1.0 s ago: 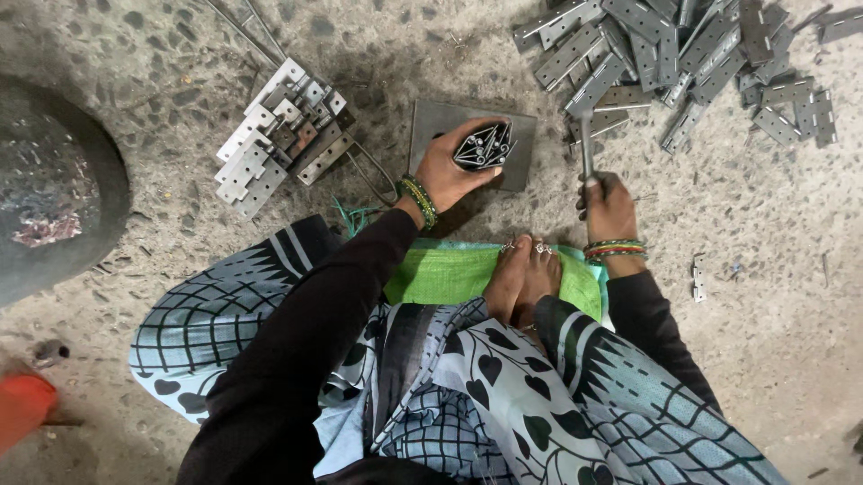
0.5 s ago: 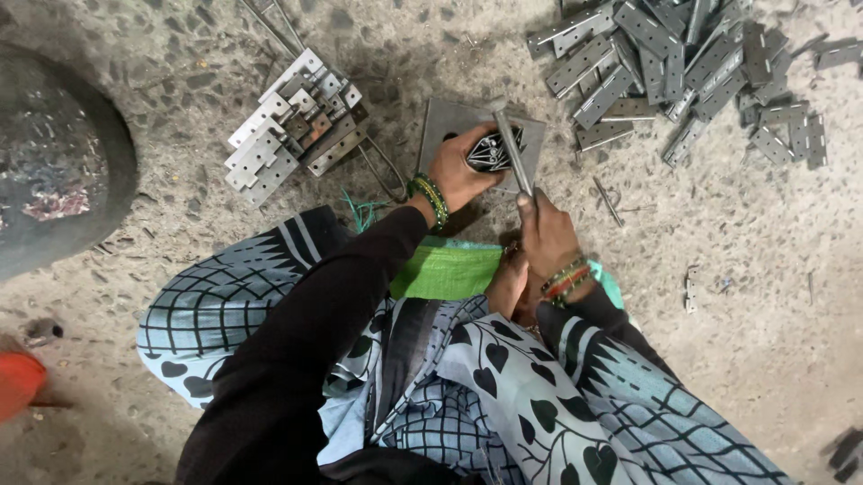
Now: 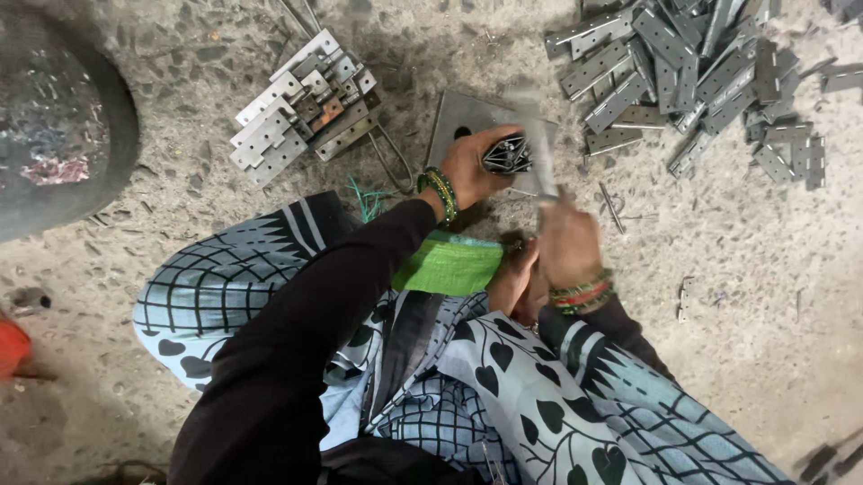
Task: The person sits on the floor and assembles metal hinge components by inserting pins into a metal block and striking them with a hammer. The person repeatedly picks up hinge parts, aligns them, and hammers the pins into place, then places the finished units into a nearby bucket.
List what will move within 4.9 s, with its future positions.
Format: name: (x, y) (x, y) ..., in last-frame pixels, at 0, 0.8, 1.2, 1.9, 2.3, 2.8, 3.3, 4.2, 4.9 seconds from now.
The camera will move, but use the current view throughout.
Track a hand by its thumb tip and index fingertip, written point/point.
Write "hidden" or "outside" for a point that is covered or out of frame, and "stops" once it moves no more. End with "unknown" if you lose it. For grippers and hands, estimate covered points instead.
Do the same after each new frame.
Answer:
metal hammer: (541, 155) (554, 137) (523, 156) (605, 138) (580, 155) (560, 200) stops
bundle of folded steel hinges: (508, 154) (514, 154) (512, 150) (511, 147) (508, 129) outside outside hidden hidden
stack of open steel hinges: (305, 106) (305, 106) (305, 106) (305, 106) (305, 106) (305, 106) (305, 106) (305, 106) (283, 103)
left hand: (518, 178)/(532, 132) (519, 173)/(532, 124) (516, 174)/(529, 124) (515, 173)/(529, 122) (522, 161)/(518, 115) outside outside (283, 74)/(276, 4) (293, 130)/(286, 63)
right hand: (567, 208)/(567, 201) (582, 213)/(564, 217) (545, 201)/(539, 213) (589, 202)/(569, 207) (597, 197)/(584, 222) (586, 196)/(598, 196) (512, 197)/(517, 180) (439, 143)/(444, 125) (479, 196)/(479, 181)

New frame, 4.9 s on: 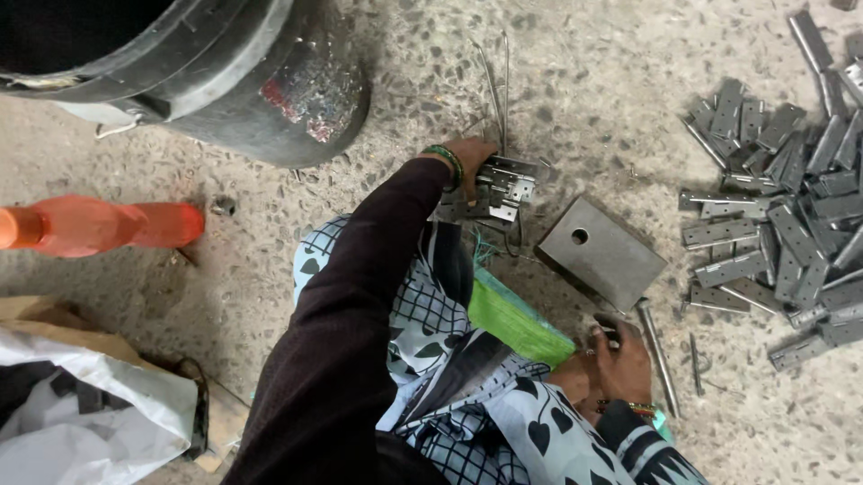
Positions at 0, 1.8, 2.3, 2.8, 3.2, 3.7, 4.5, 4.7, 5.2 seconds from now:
grey steel hinge: hidden hidden hidden (763, 242) (650, 231) (590, 241) (590, 239) (592, 250) (594, 235)
grey steel hinge: hidden hidden hidden hidden hidden (764, 256) (704, 280) (642, 282) (630, 274)
right hand: (597, 330)/(602, 317) (612, 335)/(616, 322) (680, 321)/(685, 310) (751, 244)/(767, 228) (701, 239)/(700, 227) (751, 262)/(774, 235) (705, 300)/(668, 288) (650, 295)/(640, 299) (649, 296)/(633, 287)

